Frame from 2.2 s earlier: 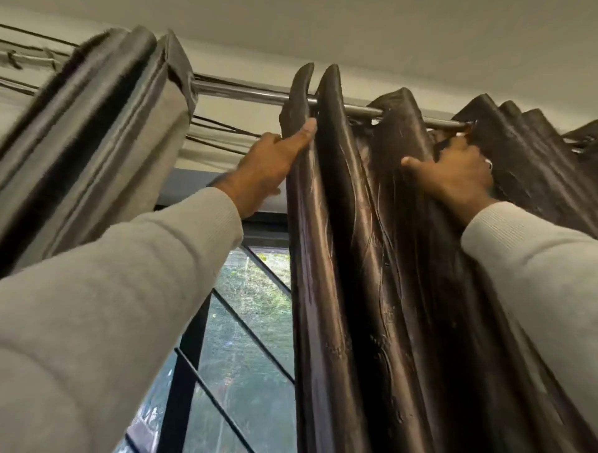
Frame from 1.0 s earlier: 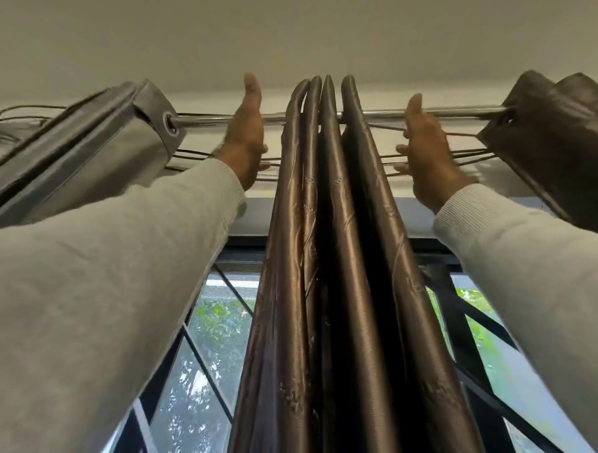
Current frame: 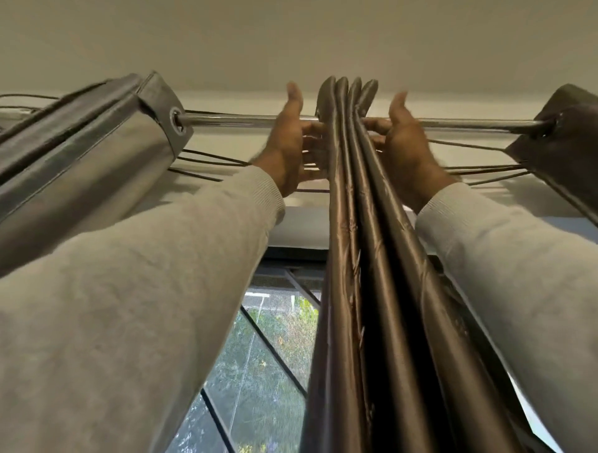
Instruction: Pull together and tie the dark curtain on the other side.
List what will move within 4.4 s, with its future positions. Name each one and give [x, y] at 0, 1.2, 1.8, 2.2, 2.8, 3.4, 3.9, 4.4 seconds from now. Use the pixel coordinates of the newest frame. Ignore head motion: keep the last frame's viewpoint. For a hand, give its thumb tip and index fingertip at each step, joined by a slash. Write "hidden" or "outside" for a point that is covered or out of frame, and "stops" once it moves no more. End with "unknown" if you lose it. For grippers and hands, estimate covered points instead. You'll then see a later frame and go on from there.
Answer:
dark brown curtain: [378, 280] [354, 318] outside outside hidden hidden hidden hidden
left hand: [296, 84]/[336, 138] [291, 190]/[315, 213] outside unknown
right hand: [394, 91]/[350, 132] [412, 193]/[391, 191] outside unknown

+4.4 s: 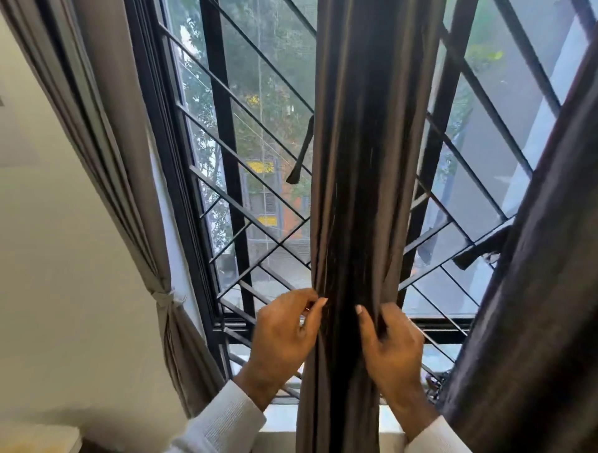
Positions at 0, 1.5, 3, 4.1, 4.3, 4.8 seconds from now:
dark brown curtain: [362, 215] [358, 215] [344, 209] [350, 210] [350, 209] [347, 214]
left hand: [320, 300]/[318, 297] [321, 308]/[325, 306] [317, 292]/[313, 294] [325, 298]/[326, 287] [330, 297]/[331, 286] [337, 292]/[335, 285]
right hand: [365, 306]/[374, 322] [393, 311]/[388, 317] [365, 282]/[367, 291] [369, 296]/[371, 297] [363, 324]/[363, 311] [342, 333]/[329, 311]

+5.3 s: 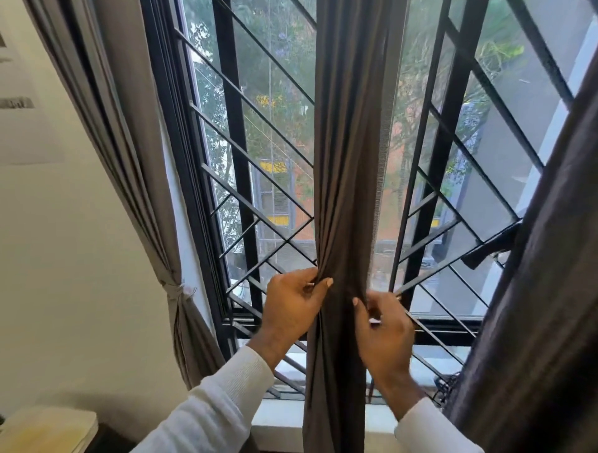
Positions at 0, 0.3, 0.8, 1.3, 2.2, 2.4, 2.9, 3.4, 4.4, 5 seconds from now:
dark brown curtain: [344, 215] [343, 218] [334, 220] [337, 218] [325, 211] [328, 212] [326, 219] [342, 206] [349, 167] [348, 163]
dark fabric tieback strap: [297, 148] [297, 148] [297, 148] [297, 148] [297, 148] [297, 148] [297, 148] [297, 148] [297, 148] [376, 170]
left hand: [330, 277]/[330, 273] [339, 280]/[340, 286] [323, 283]/[328, 260] [323, 284]/[330, 267] [325, 277]/[331, 269] [325, 282]/[333, 271] [320, 277]/[313, 266] [332, 263]/[333, 258] [337, 214]/[334, 204] [340, 217]/[344, 201]
right hand: [360, 302]/[360, 298] [338, 317]/[336, 293] [346, 295]/[352, 277] [351, 289]/[356, 265] [355, 299]/[354, 288] [351, 287]/[350, 272] [345, 299]/[342, 285] [348, 277]/[341, 271] [370, 202]/[362, 193] [359, 168]/[372, 145]

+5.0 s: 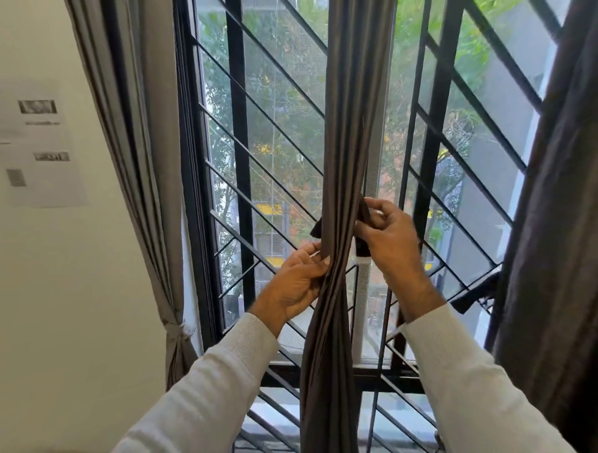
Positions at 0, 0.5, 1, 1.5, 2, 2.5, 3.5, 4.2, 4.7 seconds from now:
dark brown curtain: [340, 215] [349, 215] [350, 212] [358, 214] [365, 200] [365, 187] [375, 193] [374, 194] [363, 197]
dark fabric tieback strap: [363, 224] [313, 214] [323, 207] [381, 241] [396, 178] [397, 172] [387, 176] [391, 175] [380, 174]
left hand: [334, 261]/[337, 247] [346, 263]/[331, 245] [319, 219]/[320, 218] [357, 180]/[358, 179] [393, 150]/[377, 146] [374, 167]/[408, 96] [374, 175]/[371, 174] [382, 169]/[384, 154] [358, 172]/[356, 171]
right hand: [350, 220]/[360, 201] [338, 209]/[349, 209] [349, 216]/[356, 213] [371, 237]/[377, 221] [385, 198]/[393, 190] [391, 188]/[432, 154] [397, 157]/[402, 160] [400, 161]/[391, 168] [398, 161]/[396, 173]

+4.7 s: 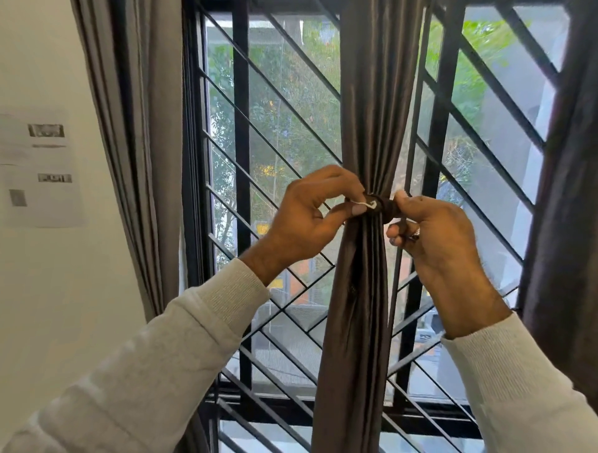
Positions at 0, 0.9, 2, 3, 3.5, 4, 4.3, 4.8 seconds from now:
dark brown curtain: [563, 215] [563, 215] [563, 215] outside outside [585, 28] [571, 24] [571, 9]
dark fabric tieback strap: [378, 205] [362, 211] [369, 208] stops
left hand: [356, 204]/[354, 203] [317, 219]/[314, 214] [532, 271]/[518, 274] outside outside outside outside outside
right hand: [397, 194]/[395, 206] [411, 191]/[406, 206] outside outside outside outside outside outside

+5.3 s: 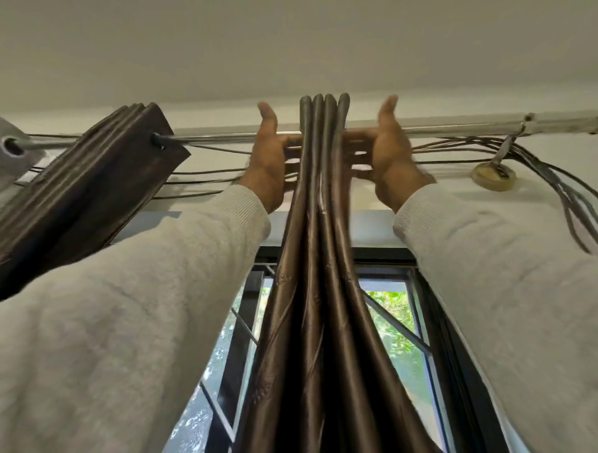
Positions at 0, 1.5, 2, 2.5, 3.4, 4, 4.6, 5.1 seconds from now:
dark brown curtain: [318, 280] outside hidden hidden hidden hidden hidden hidden
left hand: [268, 100]/[310, 150] outside unknown
right hand: [387, 95]/[338, 144] outside unknown

